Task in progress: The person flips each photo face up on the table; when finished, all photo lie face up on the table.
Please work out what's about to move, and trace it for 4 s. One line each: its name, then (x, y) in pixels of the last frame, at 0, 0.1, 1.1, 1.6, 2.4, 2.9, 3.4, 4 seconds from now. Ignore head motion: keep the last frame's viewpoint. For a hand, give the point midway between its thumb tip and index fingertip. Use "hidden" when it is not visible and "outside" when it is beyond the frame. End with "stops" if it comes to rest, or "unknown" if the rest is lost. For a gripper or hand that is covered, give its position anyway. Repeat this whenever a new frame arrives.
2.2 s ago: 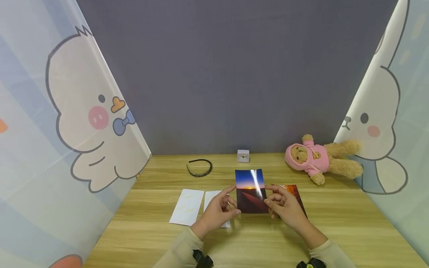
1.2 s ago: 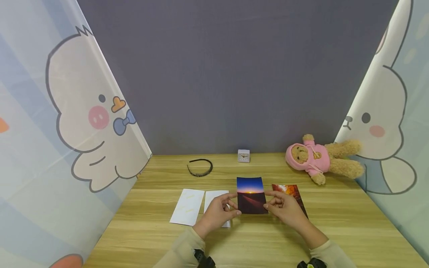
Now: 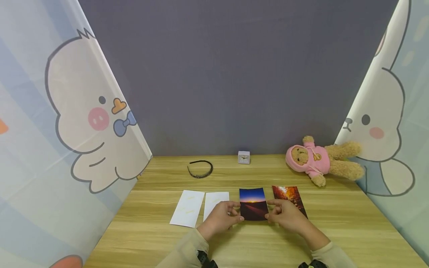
left hand: (243, 217) (244, 217) (244, 218) (237, 212) (207, 210) (206, 219) (206, 224) (211, 223)
right hand: (268, 213) (268, 214) (268, 217) (267, 215) (241, 210) (224, 217) (222, 227) (221, 228)

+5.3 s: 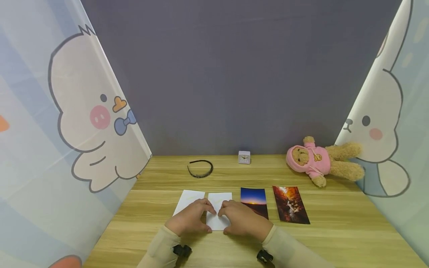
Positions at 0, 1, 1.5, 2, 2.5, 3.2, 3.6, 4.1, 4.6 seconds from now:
ramen bowl photo: (219, 210) (219, 209) (219, 207) (220, 204) (219, 202) (221, 198) (220, 196) (220, 194) (219, 189)
left hand: (213, 229) (213, 227) (212, 225) (213, 218) (212, 209) (209, 204) (207, 201) (206, 201) (205, 198)
right hand: (220, 231) (223, 232) (223, 229) (224, 225) (227, 218) (226, 207) (226, 200) (227, 193) (228, 192)

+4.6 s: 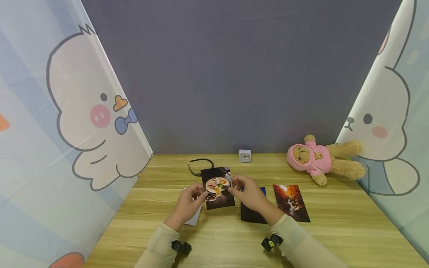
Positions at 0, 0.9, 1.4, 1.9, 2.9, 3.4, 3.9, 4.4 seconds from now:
ramen bowl photo: (218, 188) (219, 189) (220, 184) (221, 186) (222, 197) (222, 197) (221, 195) (219, 199)
right hand: (228, 190) (230, 192) (231, 192) (235, 182) (231, 191) (232, 189) (233, 190) (229, 195)

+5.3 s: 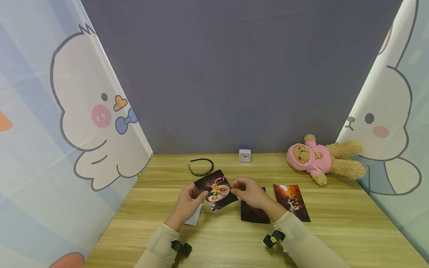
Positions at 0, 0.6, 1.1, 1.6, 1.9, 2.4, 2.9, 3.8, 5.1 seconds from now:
ramen bowl photo: (217, 191) (218, 182) (219, 182) (218, 182) (219, 183) (219, 185) (220, 187) (223, 194) (224, 200)
left hand: (205, 195) (205, 193) (205, 188) (206, 189) (205, 189) (207, 190) (208, 193) (211, 200) (212, 207)
right hand: (230, 193) (231, 192) (232, 191) (234, 186) (234, 187) (233, 188) (233, 191) (235, 199) (235, 204)

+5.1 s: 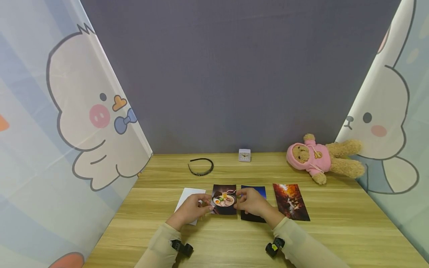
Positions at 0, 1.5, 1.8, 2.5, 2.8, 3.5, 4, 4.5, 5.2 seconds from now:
pink dessert photo: (188, 195) (188, 195) (188, 195) (188, 195) (188, 195) (184, 206) stops
left hand: (212, 207) (211, 206) (205, 200) (180, 207) (178, 211) (177, 216) (182, 218) (185, 218) (186, 221)
right hand: (235, 204) (233, 205) (229, 204) (217, 207) (213, 208) (203, 213) (200, 217) (197, 221) (197, 226)

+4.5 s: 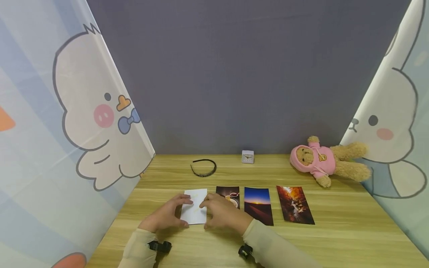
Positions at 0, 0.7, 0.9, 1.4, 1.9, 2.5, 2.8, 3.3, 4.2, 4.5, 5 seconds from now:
pink dessert photo: (194, 206) (194, 207) (194, 207) (195, 204) (195, 201) (196, 198) (195, 198) (195, 199) (192, 198) (192, 199) (194, 201)
left hand: (188, 219) (189, 222) (190, 222) (189, 221) (189, 217) (189, 211) (188, 209) (188, 208) stops
right hand: (200, 223) (200, 228) (200, 229) (198, 226) (198, 224) (200, 216) (200, 214) (201, 209) (199, 200) (199, 198) (200, 196)

